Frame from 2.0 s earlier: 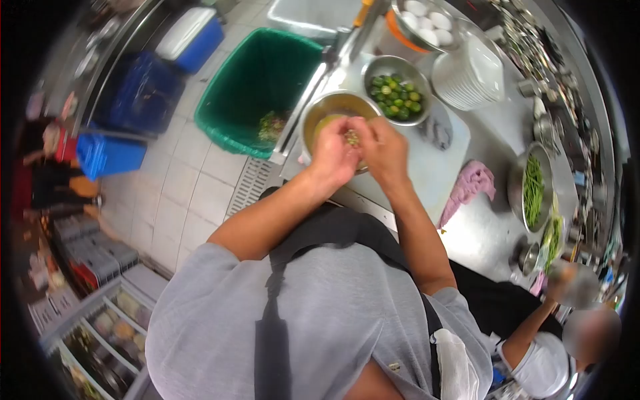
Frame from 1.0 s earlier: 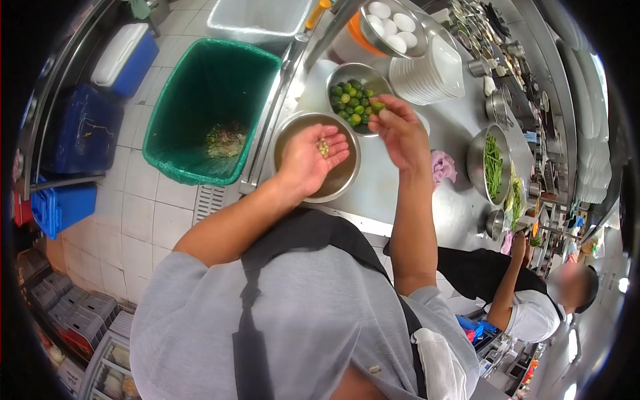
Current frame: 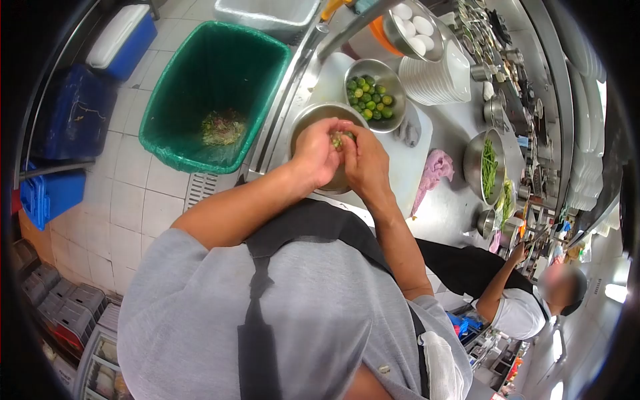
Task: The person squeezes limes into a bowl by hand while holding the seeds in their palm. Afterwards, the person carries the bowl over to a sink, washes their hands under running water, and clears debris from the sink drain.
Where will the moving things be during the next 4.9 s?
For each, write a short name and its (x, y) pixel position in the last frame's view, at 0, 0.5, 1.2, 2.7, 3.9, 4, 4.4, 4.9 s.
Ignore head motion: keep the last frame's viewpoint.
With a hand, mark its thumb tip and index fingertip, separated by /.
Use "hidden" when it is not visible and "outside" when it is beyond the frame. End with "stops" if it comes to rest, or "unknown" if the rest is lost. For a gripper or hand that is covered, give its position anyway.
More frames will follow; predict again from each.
right hand: (346, 139)/(350, 129) (342, 138)/(346, 141) (344, 131)/(347, 136) (419, 104)/(408, 91) (342, 137)/(352, 146) (344, 135)/(352, 146) (407, 102)/(402, 111) (397, 105)/(395, 99)

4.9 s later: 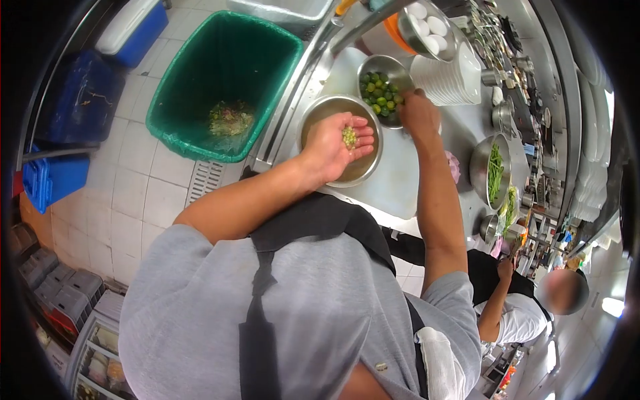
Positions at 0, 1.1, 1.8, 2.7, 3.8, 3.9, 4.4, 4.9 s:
small green lime: hidden hidden hidden hidden (393, 135) (388, 137) (372, 137) (315, 118)
right hand: (408, 102)/(406, 97) (361, 153)/(364, 135) (359, 128)/(366, 141) (399, 108)/(393, 103) (390, 140)/(397, 123) (389, 143)/(393, 125) (369, 144)/(372, 130) (361, 127)/(367, 136)

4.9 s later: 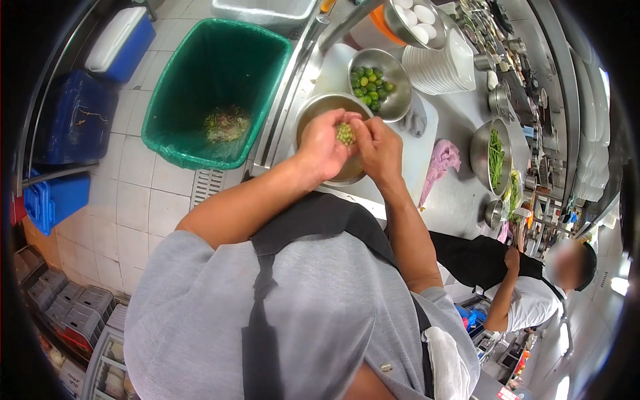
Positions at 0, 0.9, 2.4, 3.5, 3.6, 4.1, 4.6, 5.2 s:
small green lime: (307, 119) (209, 108) hidden hidden hidden hidden hidden hidden
small green lime: hidden hidden (360, 136) (422, 95) (338, 54) hidden hidden hidden
right hand: (355, 123)/(362, 132) (390, 80)/(394, 68) (356, 139)/(361, 130) (406, 94)/(405, 93) (393, 82)/(396, 72) (376, 143)/(383, 120) (385, 90)/(385, 90) (429, 124)/(416, 104)

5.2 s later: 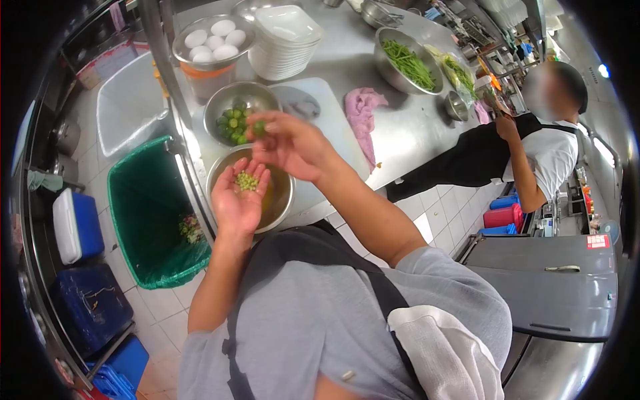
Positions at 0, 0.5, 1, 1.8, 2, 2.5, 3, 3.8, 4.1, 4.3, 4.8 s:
small green lime: (258, 129) (276, 156) (254, 165) (188, 143) (158, 255) hidden hidden hidden hidden hidden hidden
small green lime: hidden hidden hidden hidden hidden (252, 91) (252, 164) hidden hidden hidden hidden
right hand: (272, 124)/(252, 118) (257, 174)/(252, 164) (233, 186)/(239, 179) (199, 119)/(191, 112) (254, 122)/(246, 119) (256, 86)/(242, 87) (251, 170)/(246, 153) (237, 180)/(252, 179) (243, 174)/(254, 176) (243, 141)/(247, 146) (250, 136)/(244, 127)

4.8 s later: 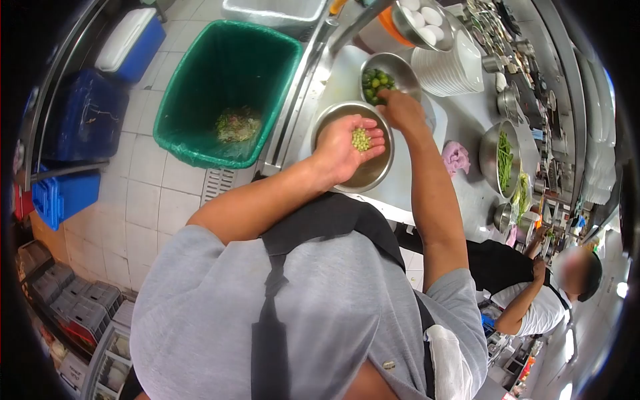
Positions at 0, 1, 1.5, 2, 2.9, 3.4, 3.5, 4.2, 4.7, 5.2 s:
small green lime: hidden hidden hidden hidden (420, 92) (379, 141) (374, 141) (301, 100) (259, 82) hidden
right hand: (381, 106)/(382, 96) (366, 145)/(372, 132) (372, 129)/(379, 139) (437, 110)/(432, 114) (433, 90)/(413, 79) (374, 149)/(380, 132) (370, 148)/(376, 133) (370, 125)/(378, 137) (387, 90)/(391, 79) (415, 91)/(409, 78)

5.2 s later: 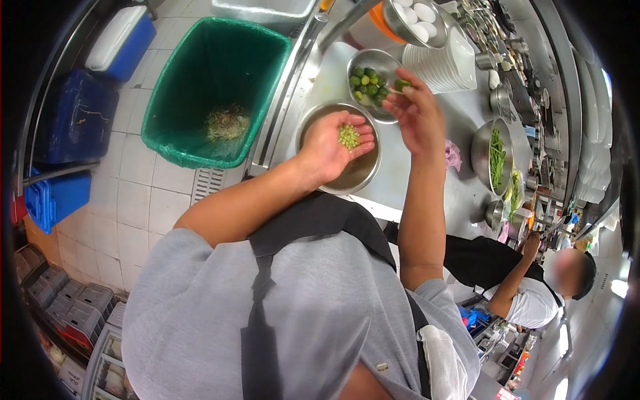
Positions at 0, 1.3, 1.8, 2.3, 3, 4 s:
small green lime: (402, 86) (342, 149) (362, 134) hidden hidden hidden
right hand: (406, 89)/(399, 75) (343, 161)/(343, 134) (360, 138)/(364, 126) (353, 120)/(363, 132) (392, 91)/(394, 78) (371, 141)/(376, 126)

